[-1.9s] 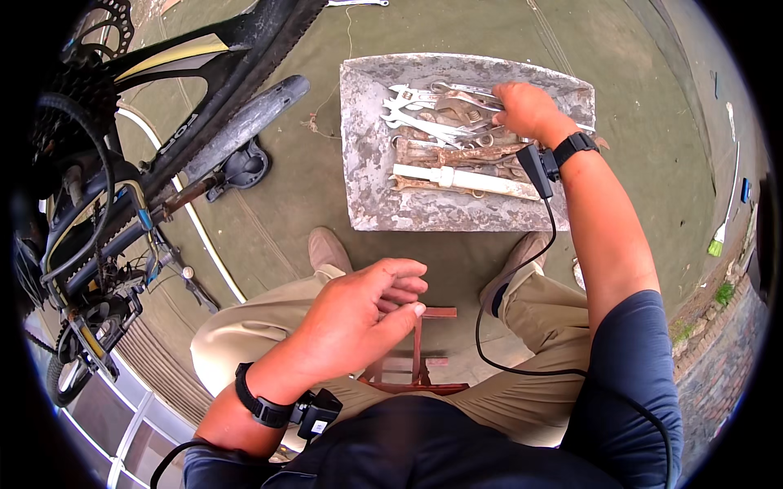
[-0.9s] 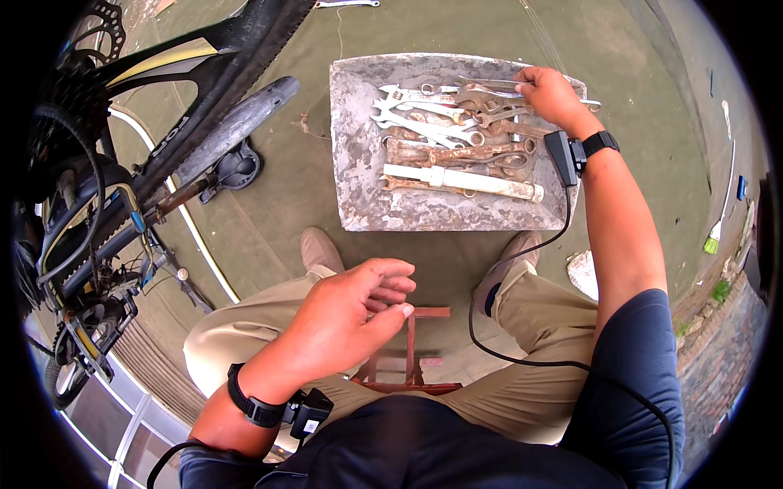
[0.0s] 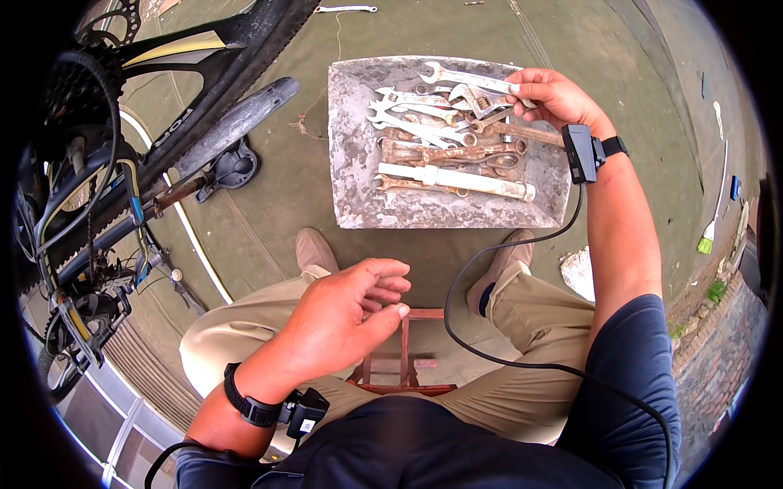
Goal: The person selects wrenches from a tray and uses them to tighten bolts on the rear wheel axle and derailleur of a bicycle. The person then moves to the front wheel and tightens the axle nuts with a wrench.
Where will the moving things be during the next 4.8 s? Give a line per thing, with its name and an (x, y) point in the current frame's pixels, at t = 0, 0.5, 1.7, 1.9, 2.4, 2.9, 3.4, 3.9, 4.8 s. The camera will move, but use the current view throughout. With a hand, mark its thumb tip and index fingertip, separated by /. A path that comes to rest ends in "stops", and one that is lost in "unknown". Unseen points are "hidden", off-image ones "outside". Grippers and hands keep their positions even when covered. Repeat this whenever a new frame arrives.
rusty double open-end wrench: (489, 120) (489, 120) (490, 120) (488, 127) (326, 224) (286, 322) (303, 356) (110, 233) (109, 212)
long silver combination wrench: (475, 81) (470, 94) (459, 96) (459, 96) hidden hidden hidden hidden hidden
left hand: (398, 312)/(401, 269) (396, 309)/(401, 266) (395, 304)/(402, 261) (401, 310)/(402, 266) (304, 264)/(321, 219) (296, 320)/(315, 279) (280, 347)/(285, 311) (131, 247)/(136, 231) (140, 218)/(148, 198)
right hand: (514, 87)/(503, 86) (497, 98)/(490, 98) (475, 126)/(467, 134) (480, 133)/(470, 139) (384, 305)/(387, 312) (376, 370)/(388, 373) (453, 281)/(449, 272) (431, 274)/(406, 217) (422, 265)/(398, 208)

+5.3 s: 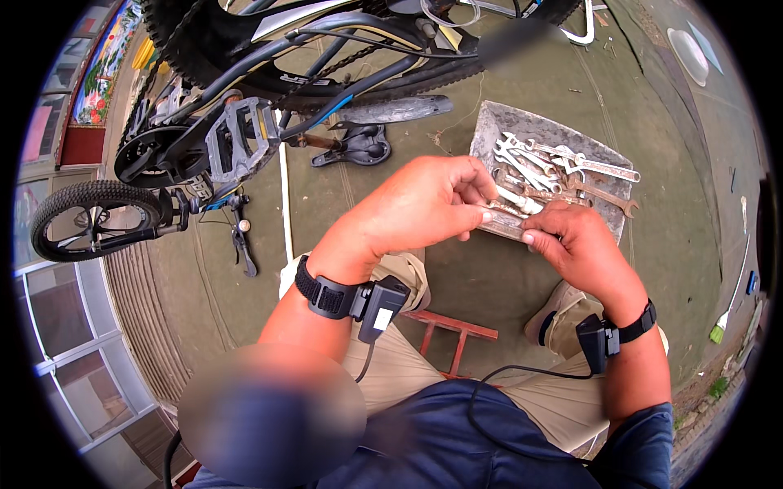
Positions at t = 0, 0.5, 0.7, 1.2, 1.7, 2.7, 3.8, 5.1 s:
rusty double open-end wrench: (504, 224) (415, 105) (391, 85) (398, 68) (397, 66) (387, 68) (385, 64) (376, 66)
left hand: (488, 212)/(489, 201) (429, 130)/(427, 131) (393, 105)/(388, 102) (402, 82)/(396, 74) (400, 79)/(395, 75) (390, 81)/(384, 83) (384, 80)/(372, 79) (380, 81)/(368, 84)
right hand: (535, 239)/(529, 225) (507, 228)/(500, 212) (514, 224)/(505, 205) (517, 223)/(507, 204) (520, 222)/(510, 204) (527, 218)/(517, 200) (527, 224)/(518, 204) (522, 227)/(512, 207)

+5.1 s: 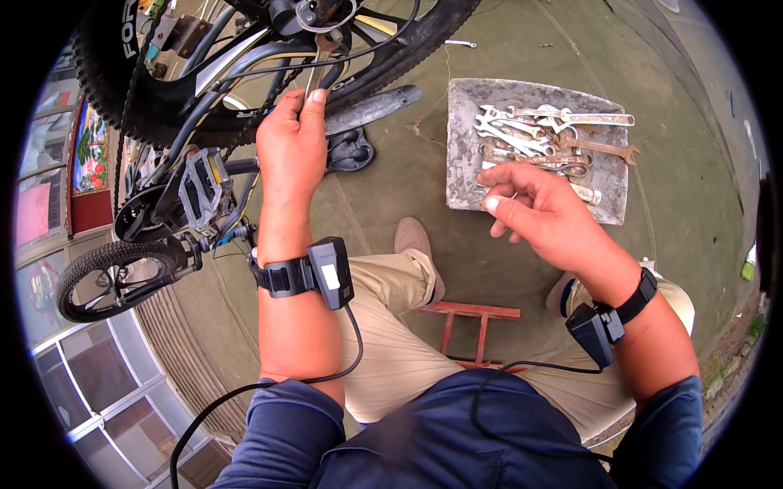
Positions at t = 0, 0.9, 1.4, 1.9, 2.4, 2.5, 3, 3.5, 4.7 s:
rusty double open-end wrench: (314, 81) (666, 173) (713, 179) (704, 164) (703, 165) (702, 161) (702, 161) (705, 166) (700, 173)
white tubular torque wrench: (582, 192) (582, 192) (582, 192) (566, 154) (582, 142) (584, 135) (559, 127) (549, 142) (549, 142)
left hand: (320, 94)/(314, 99) (558, 227)/(548, 228) (492, 167)/(479, 157) (486, 171)/(476, 172) (518, 160)/(512, 163) (522, 151)/(516, 154) (500, 111)/(488, 112) (498, 183)/(495, 181) (512, 197)/(514, 196)
right hand: (491, 205)/(482, 185) (679, 134)/(648, 136) (736, 155)/(693, 127) (733, 144)/(684, 118) (713, 146)/(680, 133) (711, 144)/(678, 130) (715, 144)/(678, 124) (721, 148)/(681, 126) (728, 151)/(683, 122)

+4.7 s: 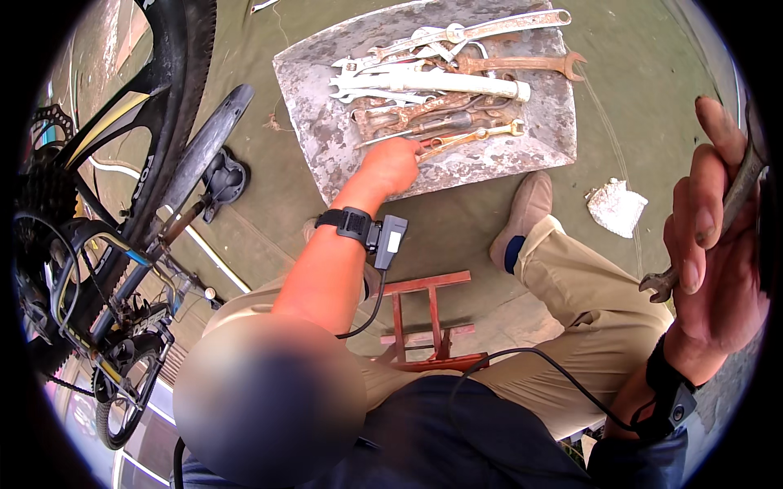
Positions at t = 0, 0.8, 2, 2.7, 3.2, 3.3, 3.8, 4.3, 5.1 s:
rusty double open-end wrench: (732, 208) (732, 185) (727, 181) (729, 186) (728, 173) (724, 165) (722, 177) (724, 184) (720, 174)
white tubular torque wrench: (434, 83) (434, 83) (439, 92) (450, 110) (447, 79) stops
rusty combination wrench: (428, 108) (450, 115) (447, 121) (447, 121) (447, 121) (447, 121) (447, 121) hidden hidden
silver combination wrench: (394, 89) (394, 89) (394, 89) (394, 89) (408, 84) (410, 91) (421, 104) (392, 111) (392, 111)
left hand: (415, 160)/(419, 154) (416, 142)/(407, 126) (379, 122)/(381, 98) (423, 146)/(404, 134) (389, 108)/(382, 90) (388, 114)/(380, 96) (394, 127)/(396, 121) (400, 104)/(397, 87) (424, 97)/(423, 87)

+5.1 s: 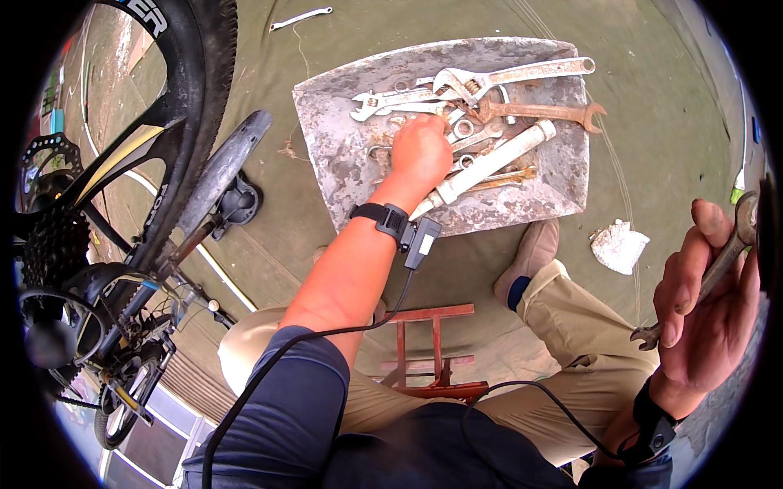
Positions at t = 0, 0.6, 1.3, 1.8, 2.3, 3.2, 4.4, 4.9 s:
rusty double open-end wrench: (714, 271) (715, 267) (707, 268) (708, 272) (707, 276) (706, 283) (701, 285) (700, 286)
small silver adjustable wrench: (391, 101) (391, 101) (391, 101) (407, 99) (414, 112) (413, 114) (440, 130) (442, 144)
slim silver ring wrench: (416, 83) (422, 85) (487, 117) (480, 116) stops
left hand: (442, 139)/(441, 127) (406, 91)/(396, 84) (484, 170)/(474, 162) (395, 122)/(381, 94) (398, 138)/(389, 122) (387, 141)/(375, 124) (432, 164)/(420, 157) (415, 146)/(409, 146)
right hand: (748, 243)/(694, 190) (752, 242)/(691, 187) (747, 234)/(679, 180) (750, 238)/(685, 185) unknown

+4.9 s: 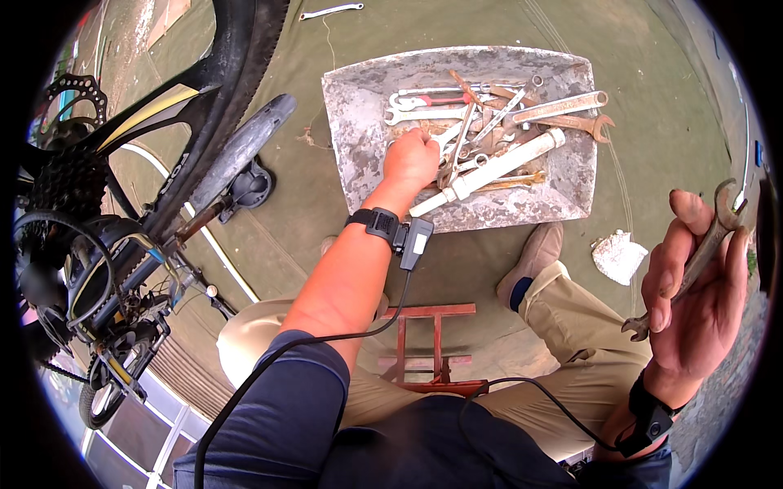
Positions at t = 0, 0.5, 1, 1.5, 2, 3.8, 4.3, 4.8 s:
rusty double open-end wrench: (697, 263) (698, 266) (697, 267) (697, 269) (695, 260) (689, 281) stops
silver combination wrench: (433, 166) (433, 166) (433, 166) (433, 166) (433, 166) (433, 166) (433, 166) (427, 146)
left hand: (432, 143)/(426, 143) (396, 147)/(394, 133) (396, 153)/(394, 140) (391, 158)/(393, 144) (400, 159)/(392, 139) (394, 173)/(401, 164) (413, 186)/(413, 175) (404, 157)/(401, 148)
right hand: (736, 229)/(674, 184) (737, 235)/(677, 186) (737, 240)/(675, 189) (737, 238)/(675, 192) (734, 226)/(669, 180) (731, 246)/(668, 197) (733, 249)/(672, 199) (731, 243)/(670, 195)

